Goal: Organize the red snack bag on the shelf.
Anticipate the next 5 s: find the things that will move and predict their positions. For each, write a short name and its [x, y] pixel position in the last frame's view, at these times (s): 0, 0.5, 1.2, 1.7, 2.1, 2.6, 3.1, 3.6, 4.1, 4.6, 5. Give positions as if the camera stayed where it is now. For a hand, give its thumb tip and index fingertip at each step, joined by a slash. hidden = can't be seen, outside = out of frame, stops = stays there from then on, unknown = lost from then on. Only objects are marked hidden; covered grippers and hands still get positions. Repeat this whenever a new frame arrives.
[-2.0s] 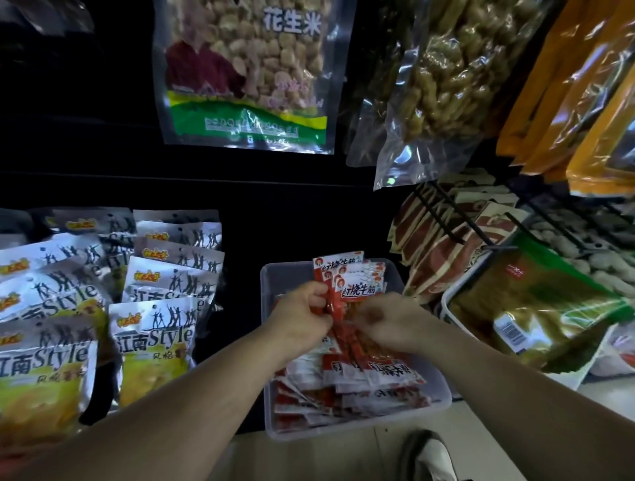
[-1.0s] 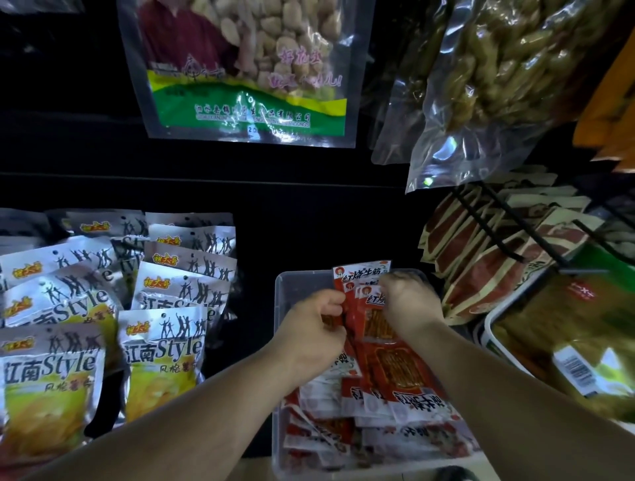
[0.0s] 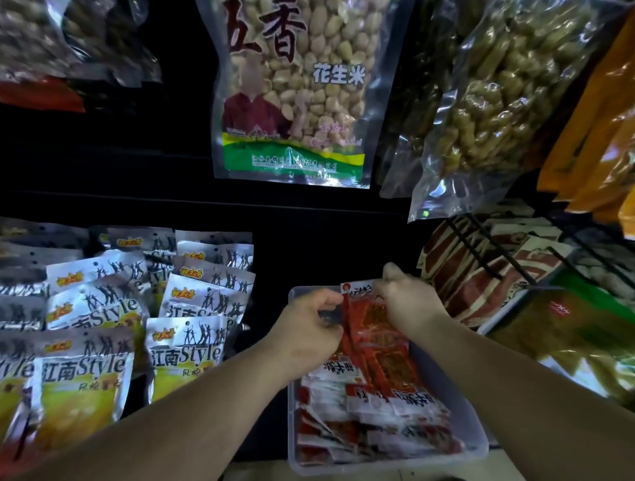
red snack packet: [372, 312] [373, 309] [424, 395] [428, 366] [435, 338] [419, 306] [450, 384] [441, 368] [416, 328] [417, 337] [380, 318]
left hand: [344, 322]/[350, 302] [341, 317]/[348, 299] [409, 347]/[423, 284] [424, 382]/[430, 306] [435, 413]/[425, 292] [394, 330]/[399, 280] [430, 336]/[437, 313] [425, 406]/[433, 314] [426, 355]/[422, 304] [378, 340]/[382, 319] [342, 332]/[341, 296]
right hand: [401, 300]/[377, 287] [406, 292]/[383, 275] [458, 341]/[464, 295] [449, 322]/[454, 280] [460, 385]/[454, 299] [453, 381]/[471, 282] [469, 332]/[483, 259] [458, 330]/[468, 268] [423, 394]/[424, 285] [437, 335]/[459, 264] [404, 311]/[402, 300]

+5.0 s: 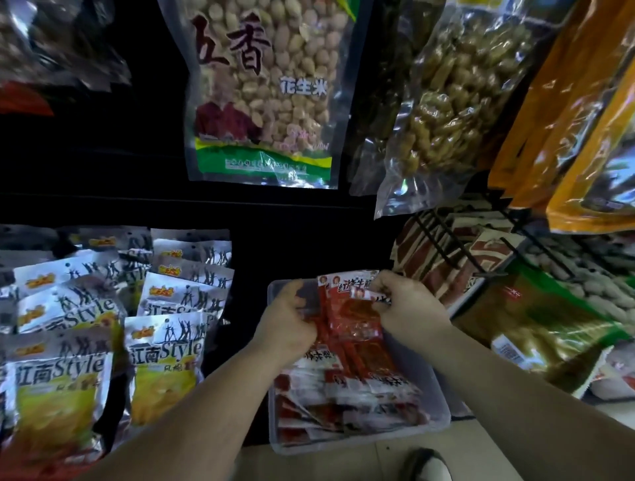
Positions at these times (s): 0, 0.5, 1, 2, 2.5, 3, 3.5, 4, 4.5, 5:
red snack packet: hidden hidden hidden [393, 375] [374, 364] [382, 316] [376, 325] [390, 371] [389, 321] [366, 338]
left hand: [319, 322]/[318, 289] [321, 326]/[325, 293] [311, 317]/[310, 287] [376, 344]/[385, 289] [368, 373]/[374, 297] [369, 362]/[365, 293] [381, 347]/[385, 352] [372, 326]/[371, 283] [381, 374]/[375, 302] [349, 338]/[357, 325]
right hand: [376, 300]/[373, 291] [355, 343]/[354, 346] [358, 293]/[352, 290] [456, 326]/[460, 301] [415, 308]/[424, 263] [388, 378]/[394, 291] [395, 323]/[388, 278] [404, 336]/[411, 275] [406, 380]/[399, 296] [388, 340]/[398, 277]

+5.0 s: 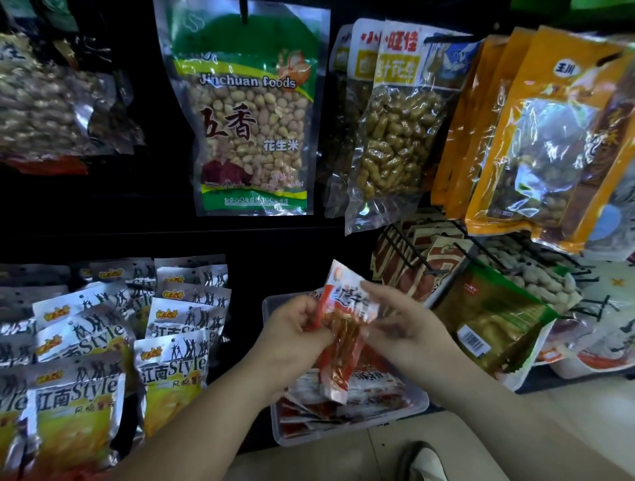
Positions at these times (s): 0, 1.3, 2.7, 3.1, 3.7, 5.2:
red snack packet: hidden hidden [343, 367] [354, 343] [343, 301] [344, 308]
left hand: [332, 332]/[336, 320] [308, 320]/[303, 296] [336, 346]/[341, 297] [339, 350]/[349, 311] [329, 338]/[323, 280] [339, 357]/[332, 293]
right hand: [360, 328]/[363, 278] [344, 320]/[341, 311] [362, 321]/[362, 289] [366, 296]/[374, 263] [351, 362]/[353, 274] [352, 358]/[351, 285]

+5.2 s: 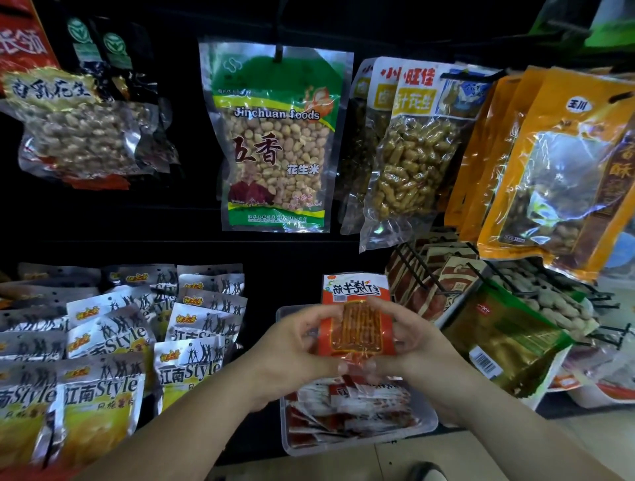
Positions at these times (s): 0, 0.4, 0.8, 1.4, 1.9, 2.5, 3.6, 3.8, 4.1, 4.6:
red snack packet: [356, 323] [344, 331] [352, 340] [351, 330] hidden hidden hidden hidden hidden hidden
red snack packet: hidden hidden hidden hidden hidden [337, 354] [357, 312] [350, 305] [381, 317] [361, 350]
left hand: [350, 371]/[345, 309] [353, 340]/[344, 310] [335, 348]/[339, 323] [324, 328]/[320, 305] [315, 329]/[312, 305] [333, 335]/[340, 317] [351, 345]/[346, 290] [348, 348]/[346, 288] [385, 364]/[386, 345] [356, 334]/[349, 285]
right hand: [362, 373]/[364, 302] [346, 379]/[347, 299] [361, 311]/[363, 306] [354, 341]/[346, 322] [364, 320]/[355, 314] [344, 298]/[337, 299] [365, 353]/[363, 311] [363, 356]/[365, 294] [385, 305]/[382, 278] [376, 324]/[376, 290]

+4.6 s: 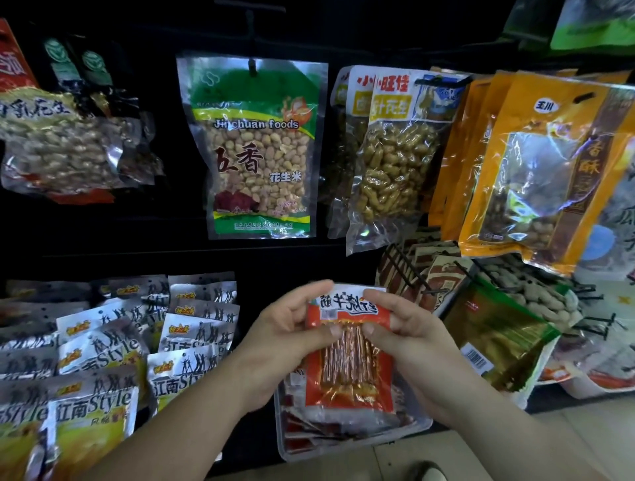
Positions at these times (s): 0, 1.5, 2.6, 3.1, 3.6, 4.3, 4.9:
red snack packet: [349, 352] [339, 329] hidden hidden hidden hidden hidden
red snack packet: hidden hidden [336, 321] [332, 319] [338, 348] [357, 343] [346, 318]
left hand: [343, 336]/[335, 288] [316, 337]/[311, 317] [313, 333]/[306, 308] [309, 324]/[314, 309] [329, 343]/[332, 297] [350, 358]/[354, 309] [348, 358]/[361, 309]
right hand: [363, 326]/[362, 292] [356, 316]/[351, 323] [362, 321]/[352, 312] [347, 300]/[342, 292] [359, 306]/[359, 296] [368, 319]/[370, 291] [362, 320]/[363, 289]

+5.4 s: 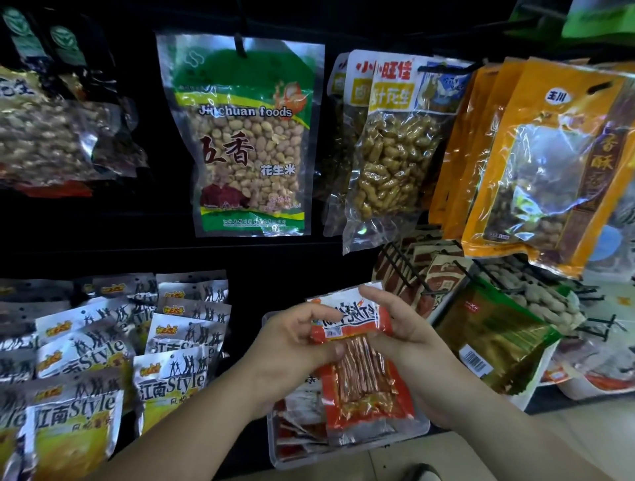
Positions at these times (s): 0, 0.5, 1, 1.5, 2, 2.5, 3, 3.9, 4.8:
red snack packet: [359, 362] [353, 351] [347, 325] [331, 339] [335, 333] [331, 332] hidden hidden hidden
red snack packet: hidden hidden hidden hidden hidden hidden [328, 320] [337, 373] [341, 333]
left hand: [344, 347]/[343, 316] [347, 369]/[349, 316] [348, 338]/[339, 296] [335, 348]/[330, 329] [302, 343]/[307, 323] [307, 337]/[309, 317] [297, 332]/[296, 308] [328, 341]/[329, 303] [339, 330]/[331, 300]
right hand: [367, 332]/[360, 291] [365, 329]/[372, 294] [361, 366]/[352, 309] [351, 356]/[338, 331] [350, 309]/[346, 313] [339, 357]/[344, 361] [351, 321]/[342, 317] [339, 336]/[338, 312] [352, 373]/[343, 308]

